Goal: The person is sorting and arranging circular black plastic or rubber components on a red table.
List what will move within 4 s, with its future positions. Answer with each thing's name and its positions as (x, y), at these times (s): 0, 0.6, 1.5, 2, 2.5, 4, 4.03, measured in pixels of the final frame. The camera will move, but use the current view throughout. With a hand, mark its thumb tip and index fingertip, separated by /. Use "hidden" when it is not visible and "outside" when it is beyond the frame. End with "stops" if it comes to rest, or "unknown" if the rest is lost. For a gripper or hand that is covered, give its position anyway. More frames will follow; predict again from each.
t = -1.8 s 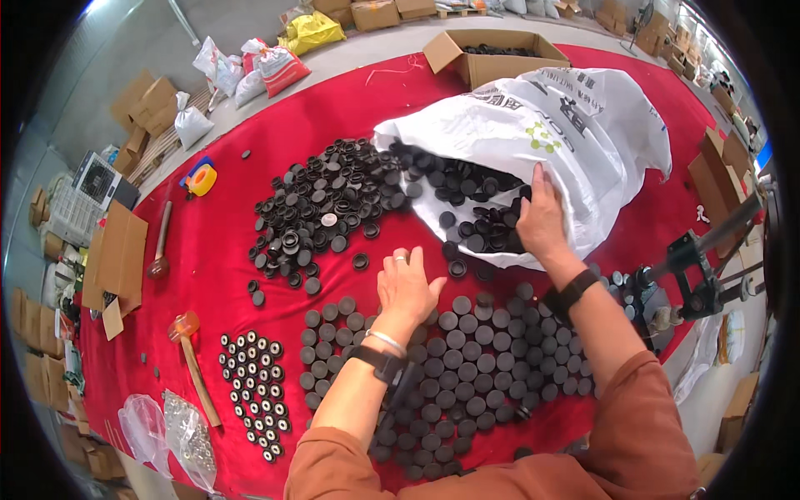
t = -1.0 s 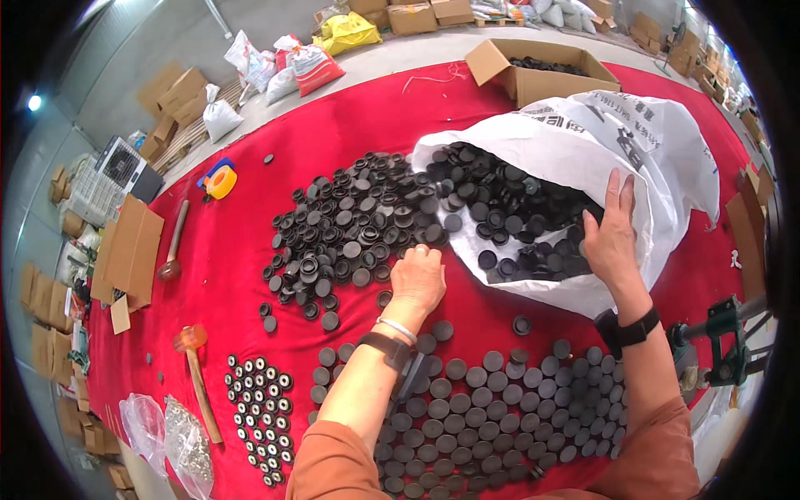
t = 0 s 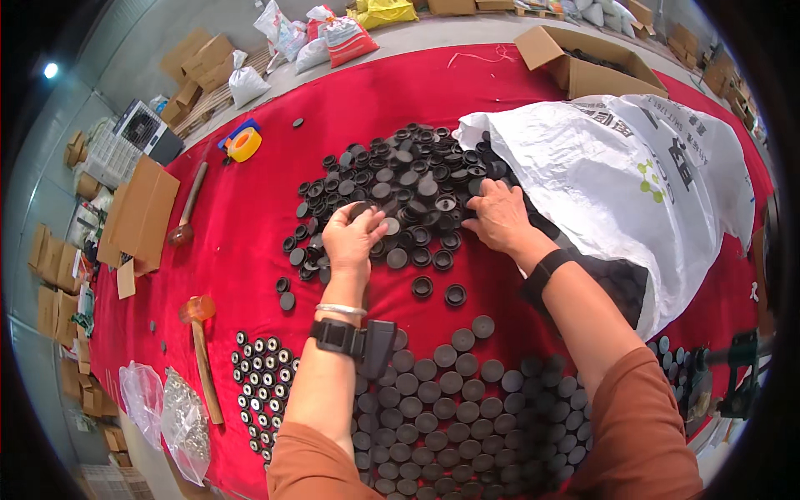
handful of black round caps: (359, 212) hidden hidden hidden (391, 258) (327, 475) (329, 474)
handful of black round caps: hidden (450, 196) (487, 203) (482, 166) (479, 192) (330, 254) (321, 264)
left hand: (369, 208)/(365, 204) (438, 229)/(431, 224) (431, 228)/(424, 224) (426, 240)/(425, 230) (387, 238)/(394, 236) (328, 447)/(330, 446) (330, 448)/(332, 446)
right hand: (467, 228)/(475, 212) (448, 203)/(455, 189) (490, 199)/(483, 193) (471, 173)/(484, 161) (484, 204)/(482, 201) (327, 246)/(331, 238) (322, 254)/(326, 245)

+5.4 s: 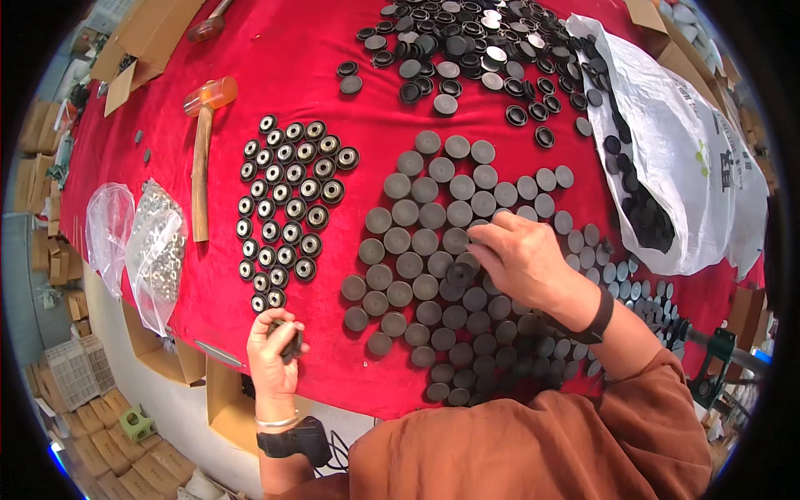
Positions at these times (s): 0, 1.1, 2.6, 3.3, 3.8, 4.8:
handful of black round caps: (289, 344) (337, 346) hidden hidden hidden hidden
small stack of black round caps: hidden hidden hidden hidden (603, 82) (532, 122)
left hand: (283, 323)/(281, 312) (307, 286)/(310, 278) (383, 201)/(364, 197) (384, 203)/(368, 198) (387, 201)/(372, 197) (392, 192)/(378, 193)
right hand: (476, 254)/(481, 243) (492, 148)/(487, 137) (593, 42)/(591, 42) (577, 38)/(577, 43) (604, 71)/(596, 71) (540, 133)/(535, 126)

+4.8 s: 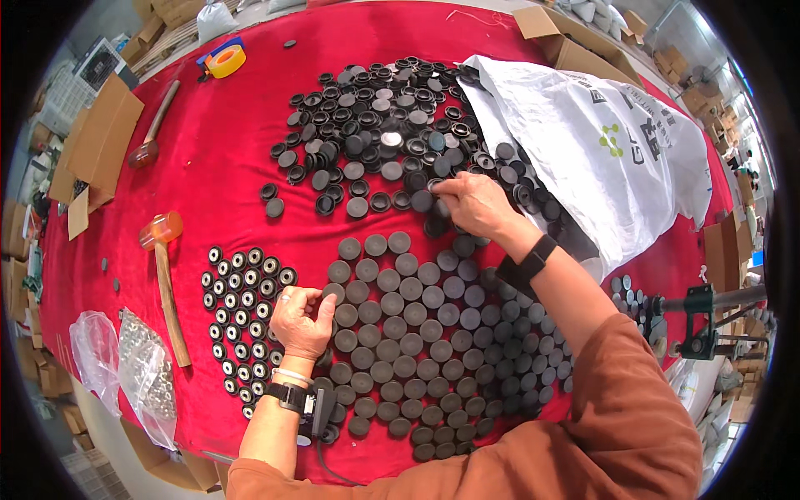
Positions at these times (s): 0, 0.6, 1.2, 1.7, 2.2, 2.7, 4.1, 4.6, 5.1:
small stack of black round caps: (438, 190) (436, 186) (435, 183) (460, 200) (441, 214) (444, 193) (486, 193) (484, 160) (519, 190)
right hand: (447, 198)/(443, 192) (423, 152)/(433, 156) (439, 173)/(437, 164) (467, 210)/(462, 192) (442, 216)/(443, 199) (454, 197)/(452, 191) (485, 189)/(490, 185) (478, 163)/(496, 157) (522, 183)/(526, 172)

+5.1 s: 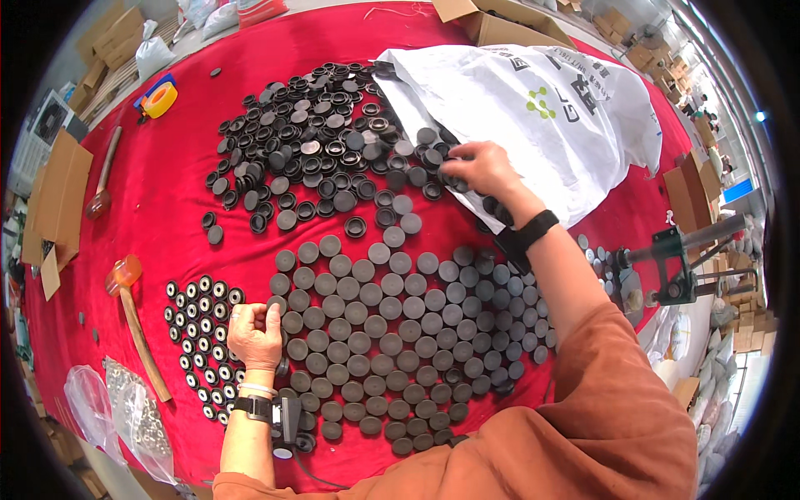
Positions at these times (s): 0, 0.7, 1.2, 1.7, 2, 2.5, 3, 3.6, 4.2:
small stack of black round caps: (451, 172) (336, 374) (282, 417) hidden hidden hidden hidden hidden hidden
black round cap: hidden hidden hidden hidden hidden hidden (412, 152) (429, 173) (441, 151)
right hand: (452, 165)/(456, 153) (300, 362)/(308, 366) (267, 429)/(278, 401) (469, 156)/(472, 150) (410, 229)/(405, 200) (416, 173)/(428, 161) (419, 140)/(410, 149) (427, 166)/(429, 174) (437, 153)/(447, 152)

